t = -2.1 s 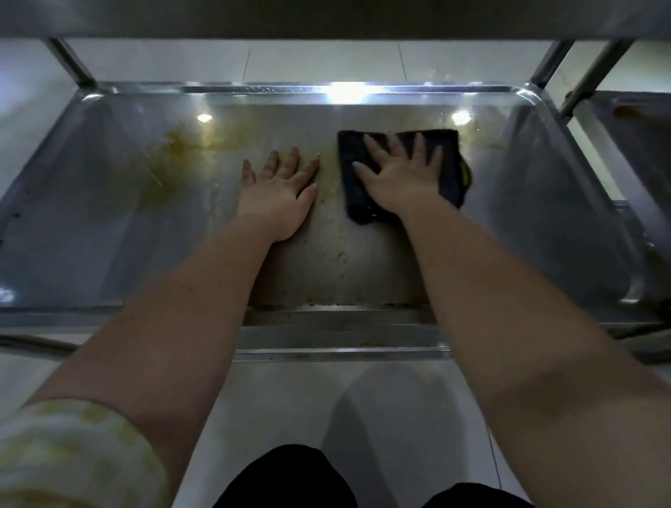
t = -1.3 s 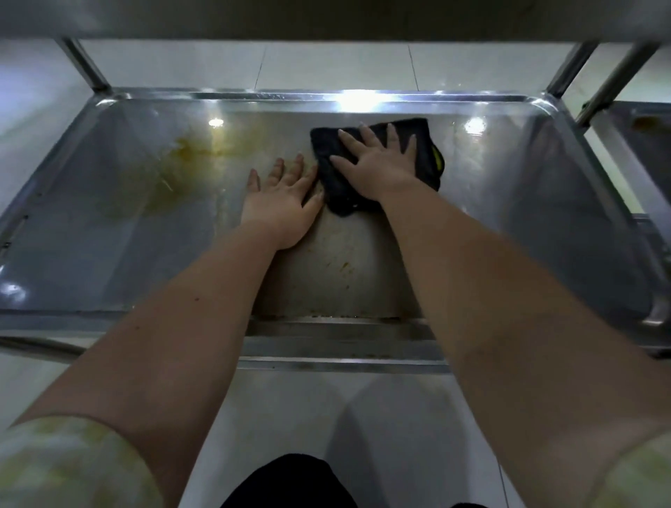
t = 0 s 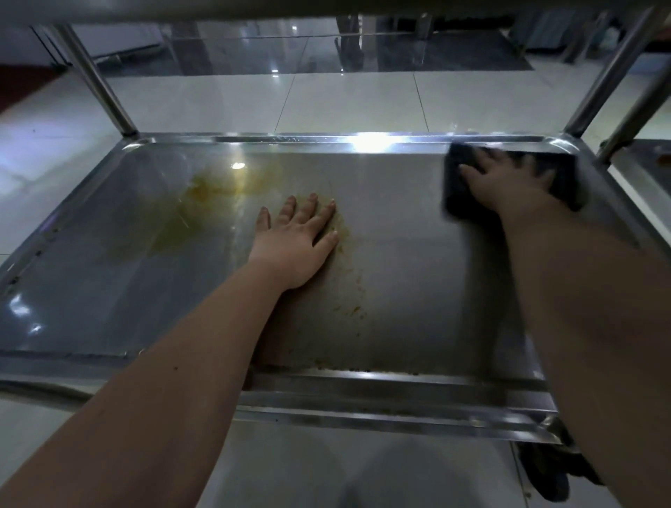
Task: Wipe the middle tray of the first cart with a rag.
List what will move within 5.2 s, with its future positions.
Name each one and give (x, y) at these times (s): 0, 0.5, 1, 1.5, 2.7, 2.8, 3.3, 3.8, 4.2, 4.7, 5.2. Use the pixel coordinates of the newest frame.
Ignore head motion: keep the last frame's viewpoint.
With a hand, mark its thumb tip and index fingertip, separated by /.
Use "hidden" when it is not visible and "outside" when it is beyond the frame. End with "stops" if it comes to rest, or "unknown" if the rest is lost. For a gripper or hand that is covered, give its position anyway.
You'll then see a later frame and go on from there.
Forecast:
dark rag with yellow underside: (512, 183) (480, 175) (402, 180) (418, 259) (396, 325) (476, 331) (412, 345) outside (650, 351) outside (353, 265)
left hand: (334, 230)/(332, 198) (333, 229)/(329, 197) (333, 228)/(329, 196) (336, 229)/(331, 199) (328, 229)/(328, 200) (330, 229)/(330, 202) (329, 229)/(329, 202) (339, 231)/(332, 203) (395, 264)/(395, 229) (391, 260)/(396, 228) (291, 220)/(299, 190)
right hand: (459, 168)/(474, 151) (436, 163)/(449, 148) (358, 174)/(367, 153) (371, 248)/(375, 212) (336, 317)/(352, 269) (414, 318)/(428, 272) (345, 335)/(364, 285) (581, 331)/(603, 293) (562, 315)/(588, 282) (605, 318)/(622, 282) (296, 255)/(313, 223)

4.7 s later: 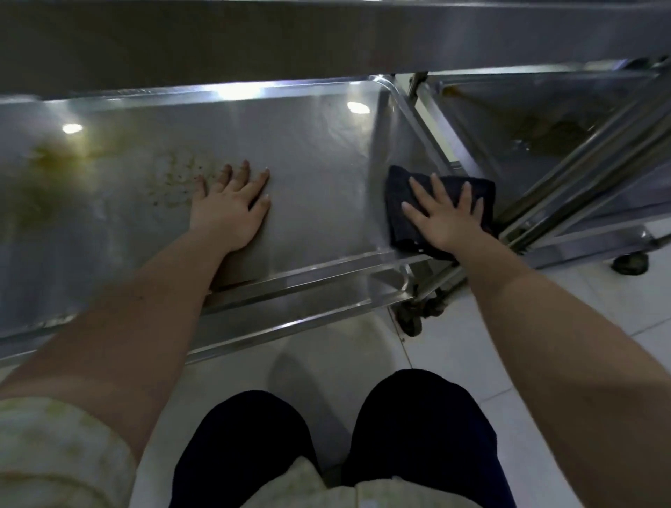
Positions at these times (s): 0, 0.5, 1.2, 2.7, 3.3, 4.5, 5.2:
dark rag with yellow underside: (440, 213) (235, 205) (174, 175) (216, 239) (96, 264) (88, 276) (86, 170)
left hand: (266, 195)/(265, 168) (167, 175)/(165, 146) (212, 170)/(188, 146) (268, 244)/(235, 201) (153, 254)/(115, 215) (142, 274)/(112, 226) (133, 165)/(106, 137)
right hand: (405, 206)/(415, 181) (181, 206)/(189, 175) (251, 187)/(254, 157) (253, 181)/(255, 156) (228, 192)/(237, 160) (235, 187)/(242, 157) (175, 204)/(176, 172)

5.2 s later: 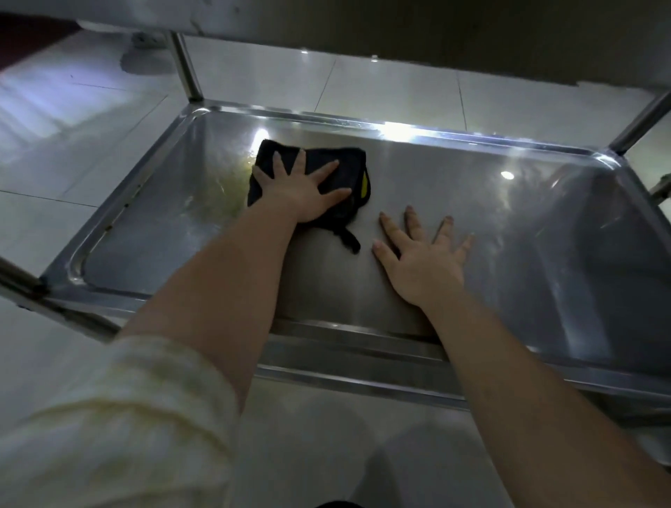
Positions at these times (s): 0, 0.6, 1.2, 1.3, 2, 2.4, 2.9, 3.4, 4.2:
dark rag with yellow underside: (309, 184) (292, 250) (275, 254) (235, 272) (256, 184) (248, 231) (246, 181) (203, 190) (239, 231)
left hand: (350, 191)/(333, 161) (332, 261)/(325, 213) (311, 269)/(308, 219) (275, 291)/(271, 235) (293, 193)/(280, 162) (283, 241)/(277, 201) (283, 189)/(270, 159) (239, 199)/(230, 166) (278, 244)/(266, 201)
right hand: (376, 239)/(384, 208) (377, 241)/(387, 210) (379, 239)/(389, 209) (380, 239)/(393, 208) (320, 230)/(335, 200) (321, 226)/(335, 196) (320, 229)/(335, 199) stops

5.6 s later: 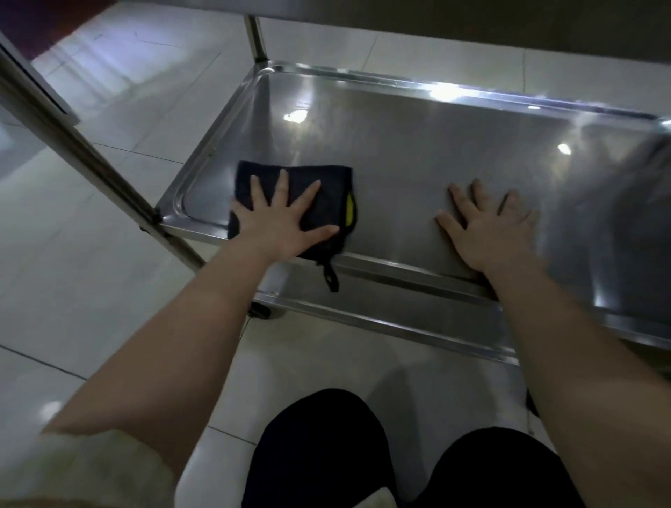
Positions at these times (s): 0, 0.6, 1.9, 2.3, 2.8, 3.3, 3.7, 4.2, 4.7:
dark rag with yellow underside: (292, 211) (264, 204) (263, 195) (263, 194) (239, 185) (269, 136) (273, 134) (369, 164) (389, 182)
left hand: (337, 227)/(315, 179) (309, 221)/(283, 175) (298, 215)/(280, 167) (293, 201)/(282, 166) (270, 195)/(256, 161) (299, 143)/(283, 114) (301, 141)/(290, 112) (401, 177)/(390, 142) (364, 152)/(359, 133)
right hand: (440, 213)/(454, 186) (442, 213)/(457, 185) (435, 209)/(448, 183) (339, 177)/(349, 154) (339, 177)/(348, 152) (336, 180)/(344, 153) (341, 179)/(350, 152) (408, 149)/(417, 125) (419, 155)/(433, 138)

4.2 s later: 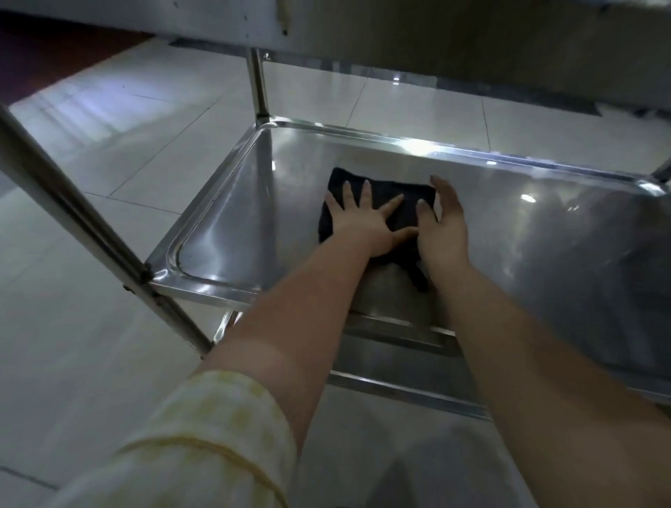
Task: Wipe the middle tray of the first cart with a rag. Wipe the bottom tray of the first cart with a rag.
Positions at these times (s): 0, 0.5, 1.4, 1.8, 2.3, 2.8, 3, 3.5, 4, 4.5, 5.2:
dark rag with yellow underside: (377, 216) (396, 233) (520, 262) (661, 427) (546, 472) (526, 381) (525, 379) (465, 369) (547, 390) (519, 356) (495, 338)
left hand: (412, 229)/(397, 194) (372, 204)/(364, 186) (457, 214)/(465, 198) (572, 366)/(578, 346) (494, 445)/(501, 436) (444, 356)/(444, 339) (434, 355)/(433, 330) (421, 346)/(425, 323) (416, 343)/(415, 320) (405, 330)/(406, 309) (407, 330)/(409, 309)
right hand: (422, 202)/(429, 179) (427, 208)/(437, 192) (581, 234)/(575, 213) outside (590, 477)/(582, 460) (510, 381)/(511, 356) (498, 382)/(502, 355) (434, 364)/(441, 336) (516, 373)/(525, 350) (485, 336)/(501, 321) (466, 323)/(479, 306)

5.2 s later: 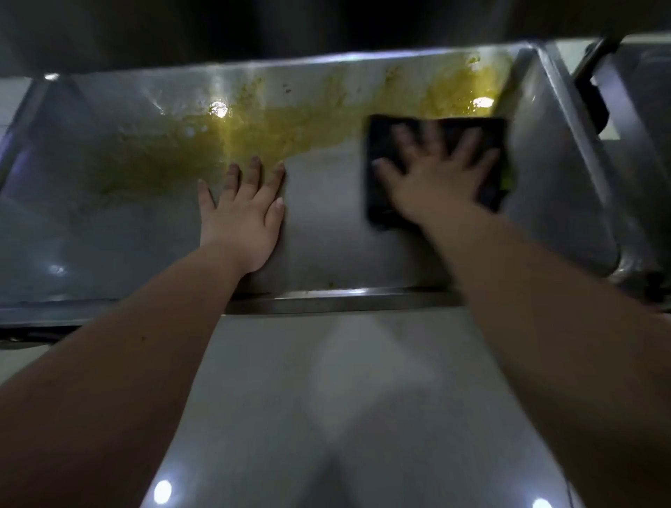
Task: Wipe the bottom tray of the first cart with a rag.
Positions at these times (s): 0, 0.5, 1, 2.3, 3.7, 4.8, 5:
dark rag with yellow underside: (436, 172) (544, 185) (439, 221) (560, 233) (529, 222) (428, 225) (254, 235)
left hand: (278, 197)/(278, 159) (275, 196)/(272, 159) (272, 196)/(269, 161) (240, 222)/(243, 185) (238, 217)/(244, 181) (173, 228)/(177, 192) (171, 228)/(175, 195)
right hand: (379, 158)/(404, 124) (484, 174)/(509, 144) (400, 213)/(420, 165) (505, 221)/(532, 182) (479, 213)/(506, 173) (373, 213)/(410, 177) (198, 238)/(228, 190)

